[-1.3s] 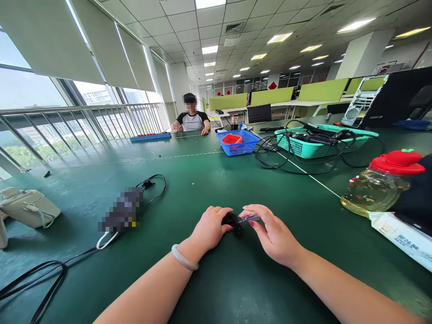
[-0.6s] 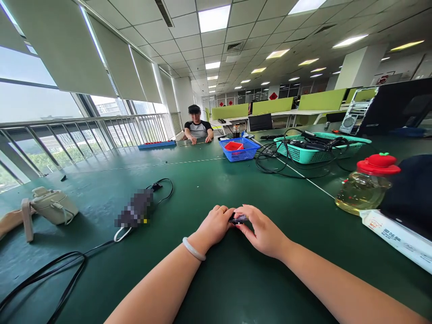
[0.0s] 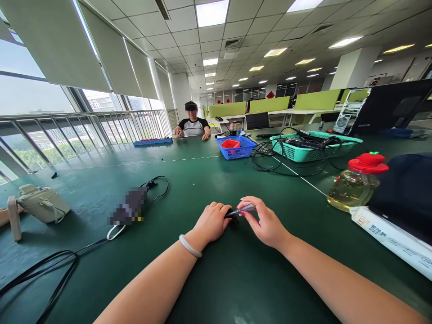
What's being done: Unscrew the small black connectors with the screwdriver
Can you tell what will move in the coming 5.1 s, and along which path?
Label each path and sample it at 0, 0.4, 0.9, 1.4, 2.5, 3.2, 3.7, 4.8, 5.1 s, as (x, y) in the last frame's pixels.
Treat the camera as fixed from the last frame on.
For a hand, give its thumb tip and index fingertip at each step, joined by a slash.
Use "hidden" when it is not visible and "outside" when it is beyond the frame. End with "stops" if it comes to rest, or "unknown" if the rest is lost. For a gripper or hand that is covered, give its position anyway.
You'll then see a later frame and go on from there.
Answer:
slim silver screwdriver: (244, 210) (246, 207) (243, 209) (249, 201) (249, 217) stops
left hand: (230, 219)/(232, 210) (230, 220)/(232, 210) (230, 220)/(232, 209) (228, 213)/(235, 199) (222, 207)/(219, 206) (239, 228)/(240, 211) (234, 224)/(241, 215) (237, 222)/(234, 222) (222, 238)/(220, 240)
right hand: (246, 212)/(241, 201) (248, 208)/(244, 200) (245, 211)/(242, 205) (248, 200)/(253, 195) (251, 204)/(252, 196) stops

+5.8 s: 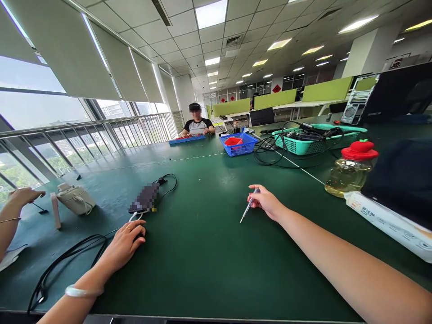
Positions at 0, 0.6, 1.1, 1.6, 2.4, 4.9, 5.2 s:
left hand: (146, 235)/(144, 238) (135, 228)/(135, 225) (135, 230)/(135, 225) (135, 229)/(138, 223) (134, 228)/(138, 220) (125, 236)/(134, 224) (133, 235)/(143, 225)

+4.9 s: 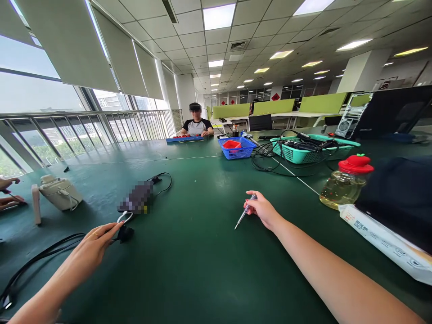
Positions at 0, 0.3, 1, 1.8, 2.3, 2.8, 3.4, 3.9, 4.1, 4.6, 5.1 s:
slim silver screwdriver: (244, 212) (244, 213) (244, 212) (245, 212) (245, 212) (245, 213) (244, 212) (251, 199) (248, 201) (242, 210) (236, 218)
small black connector: (126, 234) (126, 234) (129, 230) (128, 230) (128, 231) (127, 231) (143, 223) (222, 205) stops
left hand: (111, 237)/(123, 224) (121, 236)/(132, 225) (129, 236)/(135, 223) unknown
right hand: (245, 201)/(246, 194) (245, 201)/(246, 193) (245, 201)/(246, 194) (245, 201)/(246, 193) (244, 201)/(246, 194) (244, 201)/(246, 194) (245, 201)/(246, 194) (251, 189)/(254, 191) (250, 188)/(252, 197) (240, 207)/(239, 215) (234, 220)/(233, 225)

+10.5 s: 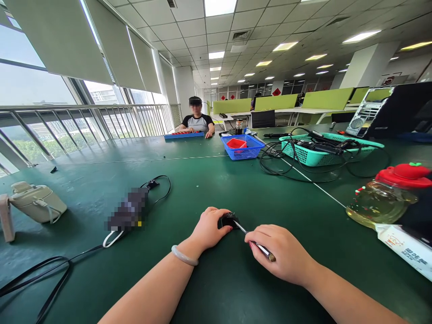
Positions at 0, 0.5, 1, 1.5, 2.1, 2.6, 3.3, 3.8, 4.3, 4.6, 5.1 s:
slim silver screwdriver: (255, 241) (256, 228) (261, 228) (259, 230) (265, 225) (266, 219) (266, 218) (262, 222) (266, 223) (265, 224) (265, 219)
left hand: (230, 228)/(233, 215) (230, 228)/(232, 215) (231, 230)/(233, 216) (233, 234)/(235, 218) (234, 235)/(237, 220) (233, 234)/(237, 219) (234, 235)/(239, 220) (234, 235)/(240, 220) (236, 236)/(239, 220) (236, 235)/(239, 220) (232, 223)/(234, 210)
right hand: (253, 241)/(248, 245) (253, 229)/(248, 229) (255, 224)/(252, 232) (252, 229)/(250, 236) (257, 218)/(256, 230) (261, 210)/(258, 221) (262, 208)/(260, 219) (255, 218)/(254, 226) (259, 216)/(257, 228) (260, 219)/(256, 230) (262, 216)/(255, 219)

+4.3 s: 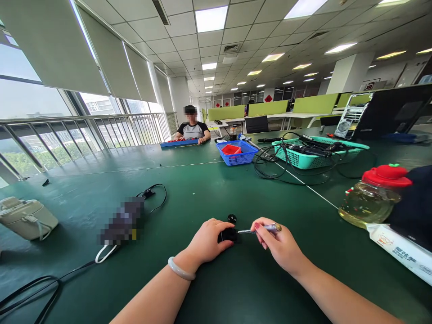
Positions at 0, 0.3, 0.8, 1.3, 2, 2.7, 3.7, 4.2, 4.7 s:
slim silver screwdriver: (261, 229) (260, 230) (260, 224) (249, 228) (251, 227) (265, 229) (268, 223) stops
small black connector: (228, 235) (227, 233) (227, 226) (230, 234) (231, 235) (233, 239) (174, 265) (117, 262) (102, 275)
left hand: (232, 244)/(235, 227) (232, 243)/(235, 226) (228, 230)/(230, 217) (218, 226)/(224, 221) (236, 243)/(239, 232) (235, 243)/(238, 223) (175, 269)/(179, 259) (113, 264)/(123, 253) (90, 268)/(102, 255)
right hand: (253, 222)/(252, 235) (254, 225)/(251, 237) (256, 223)/(250, 226) (247, 232)/(239, 224) (249, 231)/(241, 225) (265, 223)/(256, 231) (271, 217)/(262, 224) stops

